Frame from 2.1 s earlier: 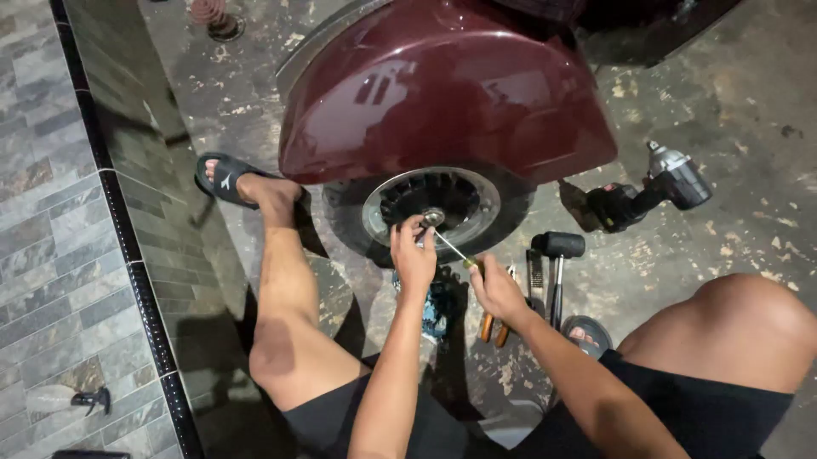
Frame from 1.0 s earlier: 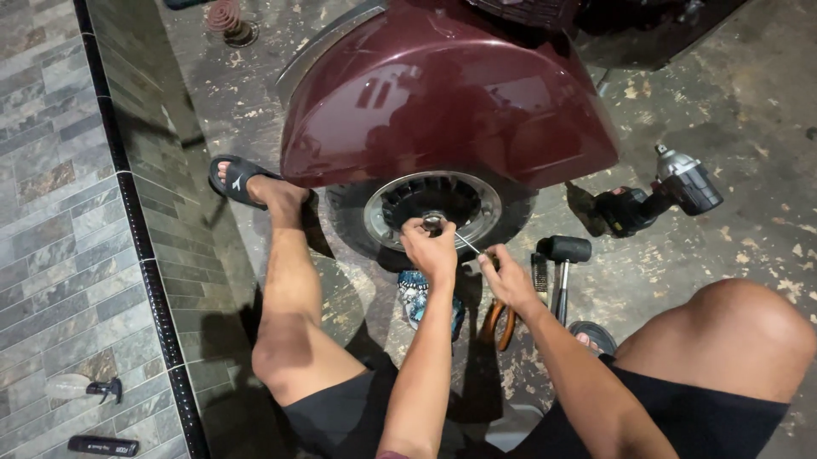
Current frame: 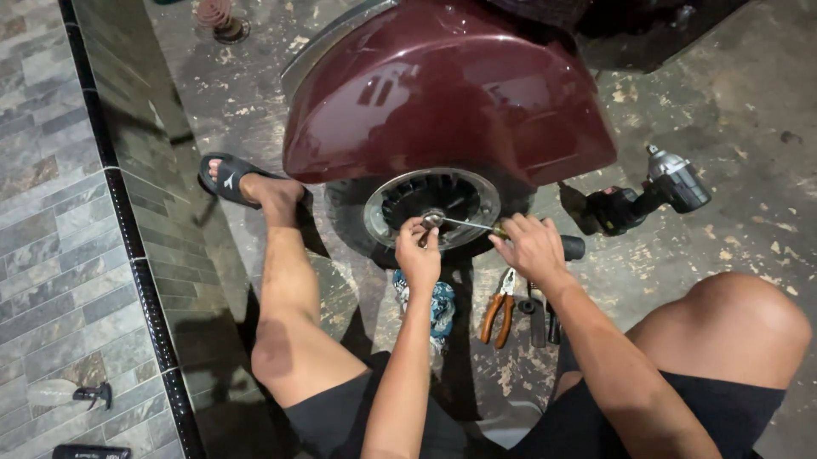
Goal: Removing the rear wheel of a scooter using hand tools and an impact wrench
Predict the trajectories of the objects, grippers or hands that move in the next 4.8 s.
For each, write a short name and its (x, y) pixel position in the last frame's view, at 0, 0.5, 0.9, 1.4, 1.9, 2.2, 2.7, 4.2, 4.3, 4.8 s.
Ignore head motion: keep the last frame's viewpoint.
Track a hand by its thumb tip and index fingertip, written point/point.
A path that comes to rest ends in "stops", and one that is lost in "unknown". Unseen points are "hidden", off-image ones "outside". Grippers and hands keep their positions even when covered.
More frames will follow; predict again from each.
yellow and black screwdriver: (493, 229) (487, 222) (459, 220) (467, 220) (475, 221) (480, 221) (494, 226) (489, 219) stops
left hand: (437, 231)/(421, 221) (448, 231)/(422, 223) (455, 233)/(427, 226) (445, 231)/(423, 229) (451, 231)/(421, 226) (448, 230)/(426, 226) (423, 220)/(422, 225) (451, 232)/(424, 222) stops
right hand: (492, 239)/(503, 227) (483, 230)/(504, 222) (474, 214)/(475, 210) (449, 212)/(462, 221) (460, 213)/(468, 221) (488, 230)/(494, 214) (495, 237)/(500, 216) (495, 231)/(509, 219) (493, 231)/(506, 217) (494, 224)/(499, 215)

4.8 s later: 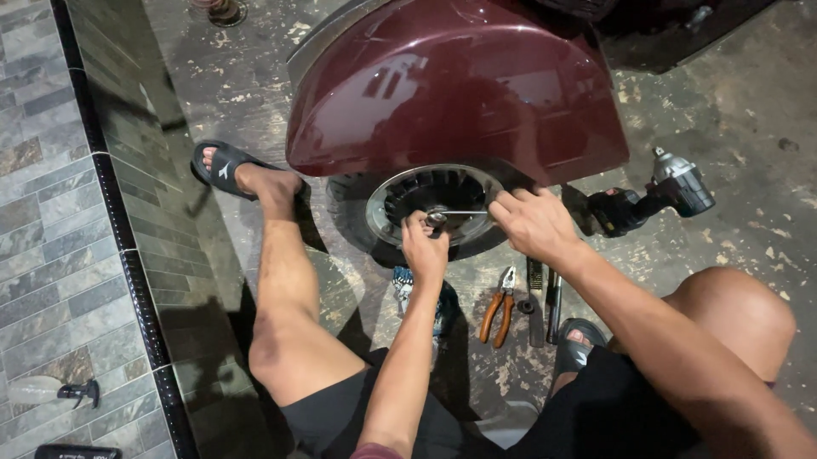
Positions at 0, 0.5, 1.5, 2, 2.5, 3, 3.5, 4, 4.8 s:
yellow and black screwdriver: (488, 213) (475, 215) (379, 230) (372, 232) (376, 228) (469, 222) (492, 234) stops
left hand: (446, 230)/(428, 218) (451, 227)/(425, 218) (408, 212)/(408, 201) (352, 256)/(353, 249) (400, 228)/(402, 224) (418, 224)/(424, 217) (416, 222)/(420, 218) (417, 216)/(418, 219) (423, 218)/(418, 216)
right hand: (496, 220)/(502, 211) (484, 224)/(494, 210) (323, 252)/(341, 246) (317, 254)/(334, 244) (345, 230)/(356, 222) (471, 200)/(471, 206) (558, 233)/(540, 236) (543, 225)/(532, 229) (547, 219)/(534, 225)

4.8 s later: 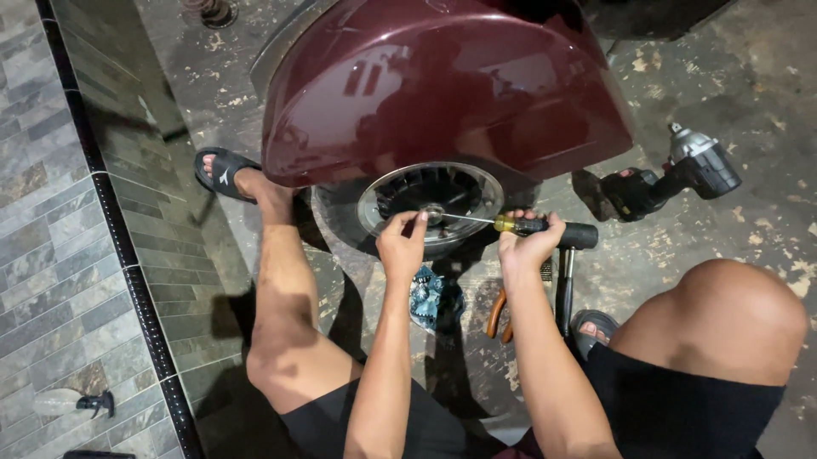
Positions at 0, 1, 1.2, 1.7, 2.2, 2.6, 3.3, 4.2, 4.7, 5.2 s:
yellow and black screwdriver: (497, 223) (491, 225) (491, 227) (485, 220) (495, 229) (495, 233) (477, 229) (362, 227) (436, 224) (500, 278)
small chrome hub cap: (433, 214) (433, 214) (433, 214) (433, 214) (433, 214) (433, 214) (433, 214) (433, 238) (433, 250) (443, 270)
left hand: (424, 217)/(419, 216) (443, 231)/(422, 218) (442, 231)/(422, 222) (441, 230)/(422, 221) (442, 233)/(422, 223) (442, 233)/(422, 223) (444, 227)/(418, 225) (436, 220)/(419, 223) (461, 252)/(436, 246) (444, 270)/(441, 258)
right hand: (558, 210)/(545, 217) (551, 210)/(551, 213) (526, 213)/(549, 213) (522, 200)/(549, 198) (533, 217)/(556, 217) (530, 221)/(548, 227) (509, 219)/(540, 214) (384, 225)/(386, 200) (448, 213)/(451, 185) (509, 247)/(535, 240)

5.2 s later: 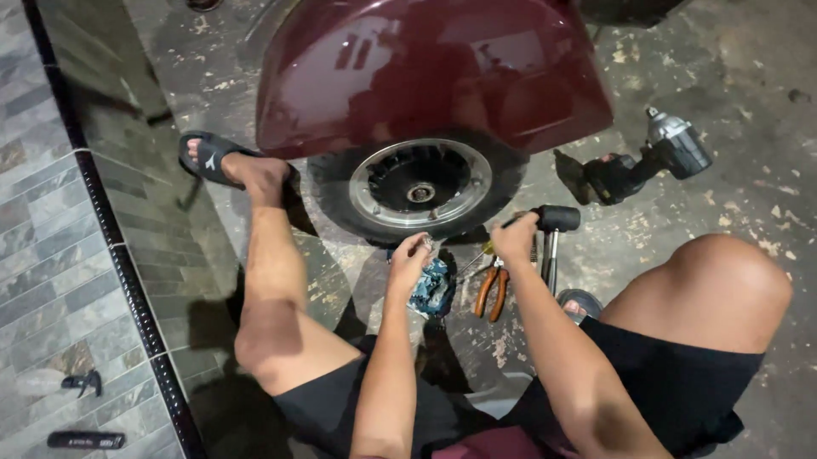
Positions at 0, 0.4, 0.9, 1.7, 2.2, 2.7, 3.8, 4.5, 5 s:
small chrome hub cap: (430, 245) (451, 251) stops
orange-handled pliers: (493, 283) (493, 283) (493, 283) (498, 267) (504, 261) (466, 248) (425, 251) (427, 250) (433, 245)
left hand: (432, 246)/(429, 235) (445, 253)/(445, 246) (443, 253)/(441, 248) (427, 213)/(424, 209) (426, 200)/(418, 200) (417, 205)/(415, 201) (402, 209)/(406, 201) (403, 210)/(411, 201) (396, 216)/(405, 207)
right hand: (496, 223)/(521, 216) (479, 225)/(492, 224) (478, 231)/(499, 213) (481, 270)/(518, 268) (494, 264)/(502, 273) (456, 256)/(458, 260) (422, 272)/(417, 256) (420, 269)/(415, 255) (425, 262)/(425, 265)

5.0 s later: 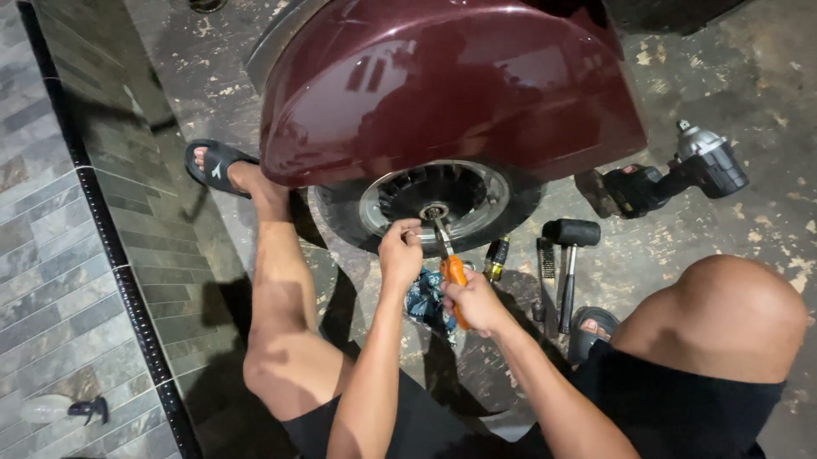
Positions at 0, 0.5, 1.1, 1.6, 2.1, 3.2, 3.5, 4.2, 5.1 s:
left hand: (412, 235)/(422, 225) (414, 229)/(421, 222) (423, 227)/(425, 221) (426, 225)/(429, 220) (428, 233)/(423, 237) (387, 237)/(393, 242) (417, 229)/(416, 225) (428, 221)/(440, 216) (432, 228)/(429, 227)
right hand: (443, 285)/(443, 289) (461, 281)/(464, 280) (444, 282)/(443, 279) (443, 271)/(443, 287) (442, 283)/(449, 285) (456, 288)/(458, 282) (456, 287)/(457, 278) (444, 280)/(444, 281) (420, 284)/(423, 287)

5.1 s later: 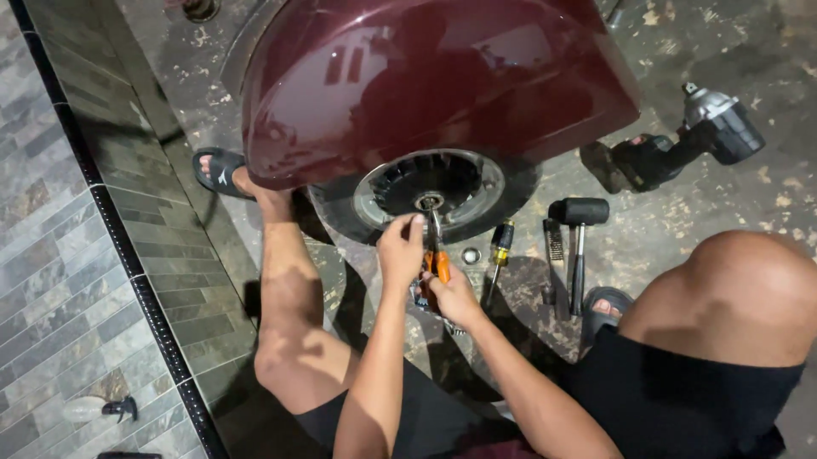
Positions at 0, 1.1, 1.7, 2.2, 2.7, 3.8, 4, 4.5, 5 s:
orange-handled pliers: (435, 263) (470, 258) (494, 236) (486, 226) (480, 227) (474, 220) (472, 224) (491, 235) (489, 232)
left hand: (421, 220)/(419, 219) (426, 214)/(426, 215) (415, 216)/(412, 214) (424, 227)/(423, 223) (406, 217)/(401, 212) (429, 218)/(425, 216) (430, 216)/(427, 215) (438, 222)/(436, 219) (435, 221)/(435, 218)
right hand: (414, 276)/(418, 279) (470, 277)/(466, 270) (508, 248)/(503, 248) (501, 237)/(496, 241) (485, 236)/(493, 242) (486, 239)/(496, 221) (484, 243)/(496, 230) (505, 261)/(503, 251) (503, 250)/(500, 243)

